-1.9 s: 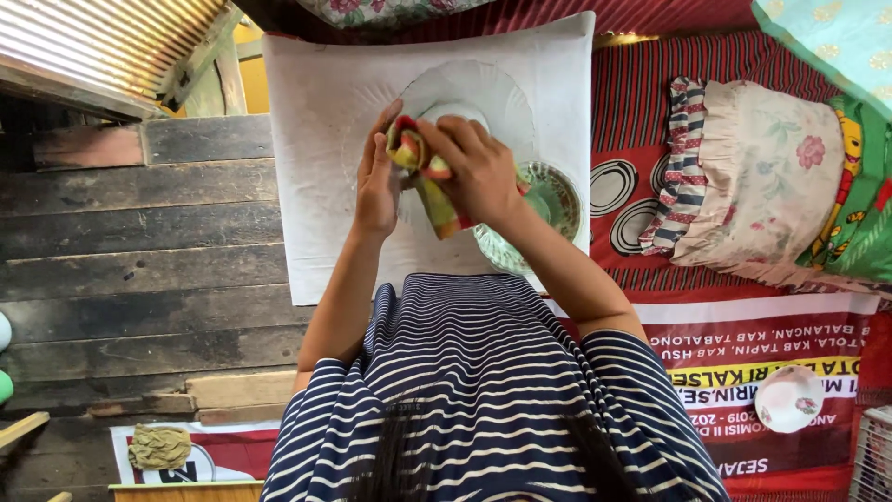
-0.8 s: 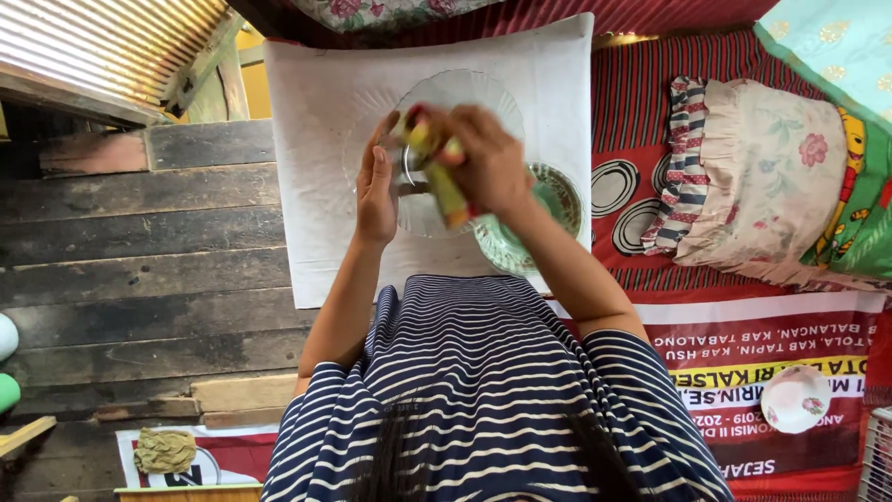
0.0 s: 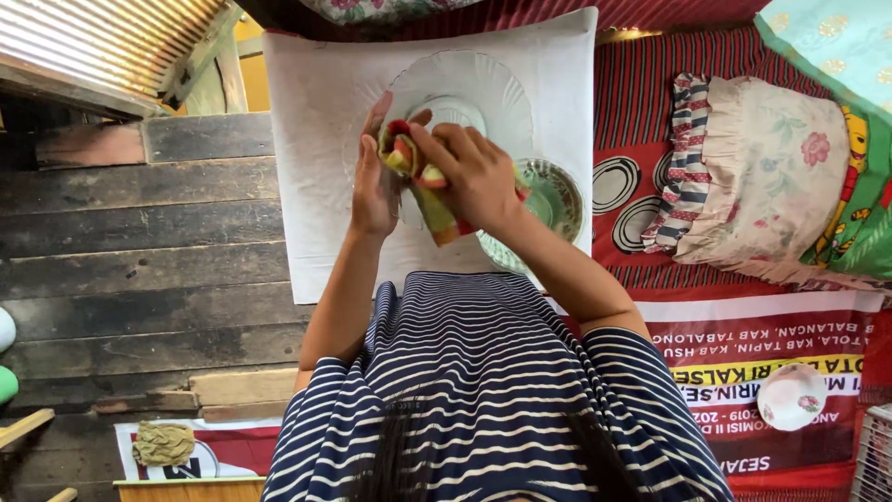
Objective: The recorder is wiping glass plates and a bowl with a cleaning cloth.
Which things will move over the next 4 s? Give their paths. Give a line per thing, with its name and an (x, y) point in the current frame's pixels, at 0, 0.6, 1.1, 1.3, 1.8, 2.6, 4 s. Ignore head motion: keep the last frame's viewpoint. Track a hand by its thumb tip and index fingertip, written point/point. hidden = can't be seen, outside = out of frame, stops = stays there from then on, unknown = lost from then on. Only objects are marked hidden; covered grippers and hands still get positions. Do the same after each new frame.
yellow and red checked cloth: (426, 184) (443, 166) (434, 180) (486, 118) (429, 200) (470, 156) (462, 222)
green-tinted deep glass plate: (453, 132) (451, 138) (444, 125) (433, 128) (438, 106) (428, 120) (418, 101)
left hand: (361, 138)/(387, 103) (366, 149)/(386, 102) (362, 150)/(373, 109) (362, 153)/(368, 105) (361, 151)/(363, 98) (356, 167)/(354, 115) (360, 111)/(362, 69)
right hand: (431, 171)/(419, 120) (446, 155)/(437, 109) (437, 173)/(431, 123) (486, 109)/(501, 59) (424, 198)/(423, 145) (466, 148)/(473, 107) (457, 216)/(451, 188)

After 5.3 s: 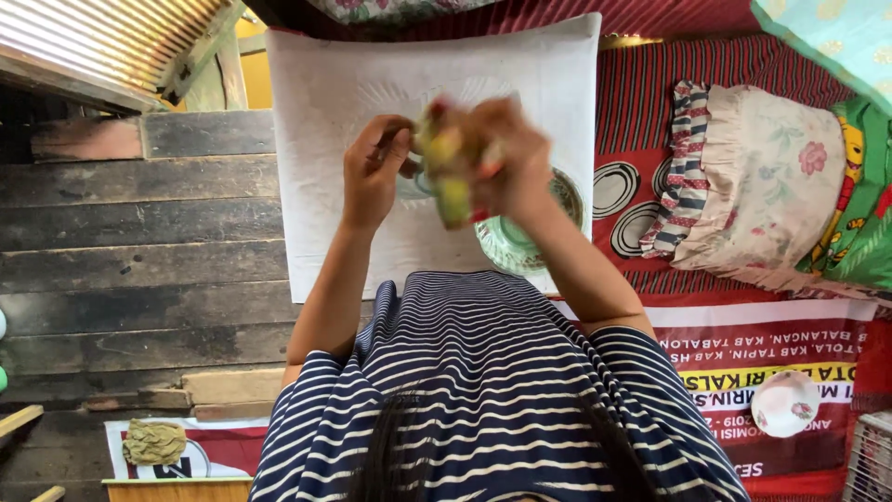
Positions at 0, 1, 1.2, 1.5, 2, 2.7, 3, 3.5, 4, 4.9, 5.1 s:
yellow and red checked cloth: (447, 162) (474, 113) (452, 146) (466, 124) (479, 126) (501, 126) (466, 157) (455, 152) (473, 130) (433, 165) (467, 130)
green-tinted deep glass plate: (454, 151) (445, 130) (448, 126) (443, 127) (436, 129) (465, 129) (474, 119) (462, 120) (453, 133) (463, 116) (458, 117)
left hand: (405, 133)/(412, 128) (375, 118)/(387, 115) (367, 121)/(381, 117) (367, 119)/(380, 117) (362, 122)/(375, 121) (411, 110)/(429, 109) (403, 114)/(423, 109) (390, 120)/(409, 116) (393, 128)/(407, 124) (388, 111)/(397, 102) (383, 115)/(393, 104)
right hand: (453, 155)/(465, 117) (462, 100)/(485, 61) (453, 138)/(470, 97) (455, 115)/(476, 73) (466, 112)/(491, 66) (489, 118)/(510, 64) (477, 148)/(481, 106) (463, 141)/(467, 100) (463, 128)/(483, 70) (445, 155)/(447, 111) (465, 126)/(480, 75)

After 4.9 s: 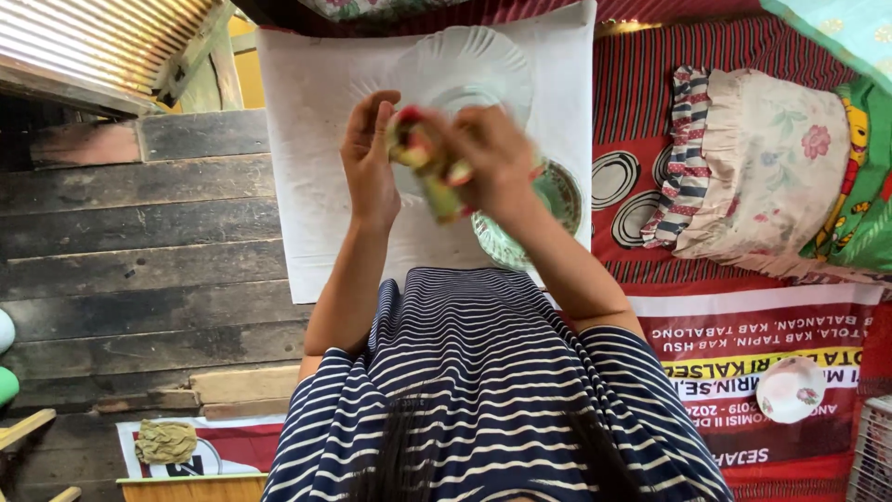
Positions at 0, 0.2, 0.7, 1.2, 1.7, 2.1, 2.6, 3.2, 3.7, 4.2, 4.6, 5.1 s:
yellow and red checked cloth: (429, 165) (462, 129) (464, 132) (476, 128) (519, 111) (429, 178) (430, 177) (466, 149) (541, 110) (438, 167) (463, 138) (462, 133)
green-tinted deep glass plate: (459, 114) (454, 115) (447, 116) (441, 127) (468, 139) (465, 122) (466, 124) (462, 135) (464, 129) (462, 115) (454, 124) (454, 137)
left hand: (383, 111)/(391, 102) (377, 116)/(388, 104) (367, 118)/(378, 106) (370, 122)/(381, 113) (410, 114)/(428, 114) (384, 111)/(405, 120) (376, 123)/(398, 133) (389, 136)/(405, 137) (361, 132)/(398, 135) (384, 103)/(395, 94) (379, 115)/(393, 104) (394, 127)/(404, 116)
right hand: (441, 155)/(441, 110) (461, 124)/(474, 73) (460, 125)/(479, 89) (459, 116)/(485, 61) (502, 83)/(509, 58) (441, 177)/(419, 135) (444, 178)/(431, 134) (463, 144)/(477, 92) (538, 81)/(545, 64) (445, 166)/(433, 118) (461, 141)/(481, 87) (452, 121)/(471, 74)

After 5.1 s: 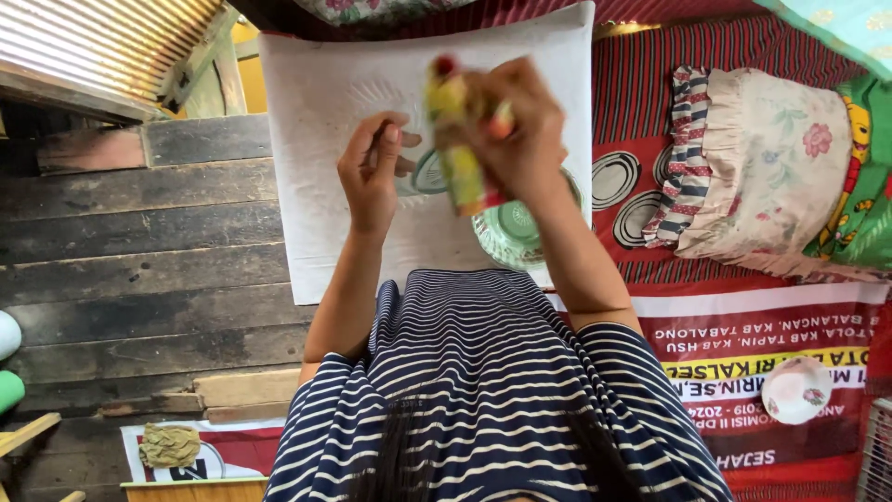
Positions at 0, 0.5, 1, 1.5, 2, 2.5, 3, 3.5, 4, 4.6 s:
yellow and red checked cloth: (459, 135) (522, 108) (495, 103) (489, 112) (482, 114) (482, 117) (545, 108) (450, 160) (437, 171) (449, 147)
green-tinted deep glass plate: (452, 139) (453, 138) (460, 125) (457, 121) (448, 119) (446, 124) (468, 125) (460, 112) (456, 108) (454, 121)
left hand: (392, 129)/(401, 119) (369, 139)/(383, 127) (391, 105)/(407, 97) (371, 113)/(388, 104) (361, 117)/(378, 109) (361, 123)/(379, 112) (366, 119)/(395, 119) (368, 112)/(390, 108) (366, 114)/(384, 115) (379, 123)/(395, 122)
right hand: (449, 123)/(467, 76) (518, 73)/(521, 59) (490, 83)/(510, 45) (477, 89)/(504, 53) (485, 100)/(500, 62) (468, 93)/(494, 54) (531, 77)/(541, 54) (441, 155)/(440, 98) (432, 170)/(425, 123) (449, 148)/(444, 98)

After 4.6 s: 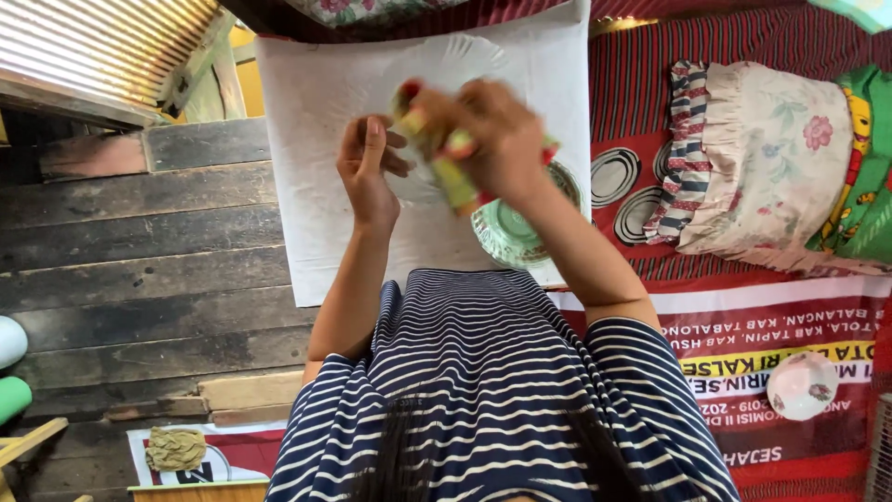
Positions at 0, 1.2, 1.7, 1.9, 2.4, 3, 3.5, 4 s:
yellow and red checked cloth: (442, 146) (537, 144) (621, 231) (598, 247) (595, 243) (613, 211) (464, 159) (482, 88)
green-tinted deep glass plate: (445, 120) (443, 105) (532, 201) (532, 205) (531, 204) (522, 211) stops
clear fluted glass plate: (390, 142) (390, 142) (390, 142) (390, 142) (390, 142) (392, 147) (444, 139) (459, 136)
left hand: (372, 124)/(388, 123) (359, 144)/(375, 134) (497, 243)/(524, 247) (498, 245)/(522, 253) (498, 256)/(522, 253) (369, 175)/(347, 169) (382, 131)/(390, 111) (397, 127)/(405, 102)
right hand: (442, 147)/(434, 97) (521, 112)/(531, 68) (612, 213)/(595, 193) (583, 230)/(588, 216) (577, 226)/(585, 207) (608, 187)/(619, 174) (470, 145)/(489, 143) (485, 62)/(504, 24)

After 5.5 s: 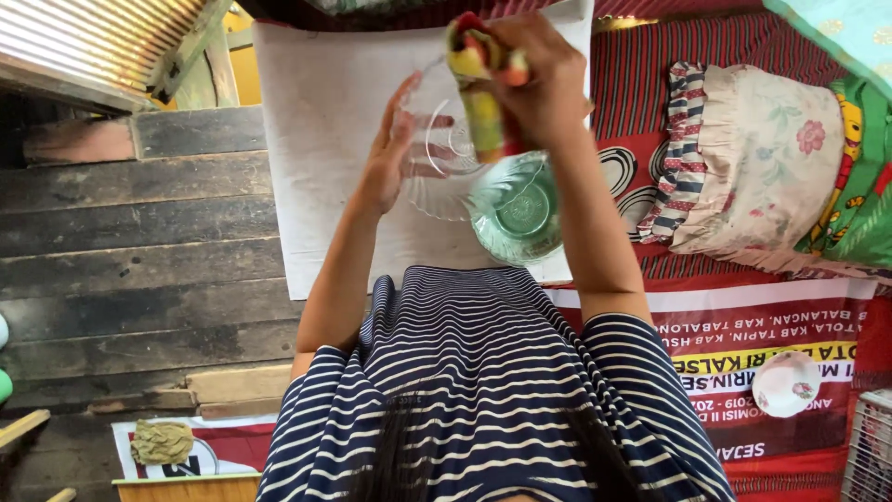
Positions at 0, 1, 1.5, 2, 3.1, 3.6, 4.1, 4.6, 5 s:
yellow and red checked cloth: (482, 86) (493, 75) (483, 82) (472, 87) (456, 108) (499, 76) (438, 161) (452, 139) (490, 101)
clear fluted glass plate: (467, 137) (449, 113) (454, 116) (465, 131) (452, 102) (458, 107) (472, 114) (465, 116) (456, 115)
left hand: (400, 113)/(415, 77) (373, 130)/(385, 87) (373, 140)/(386, 94) (393, 116)/(403, 70) (369, 138)/(370, 86) (402, 159)/(374, 113) (391, 140)/(395, 89) (382, 149)/(390, 99) (385, 152)/(385, 99)
right hand: (489, 73)/(493, 31) (494, 63)/(515, 15) (481, 70)/(497, 21) (459, 87)/(464, 30) (466, 87)/(479, 38) (489, 42)/(529, 10) (438, 160)/(441, 112) (457, 115)/(475, 80) (494, 86)/(518, 46)

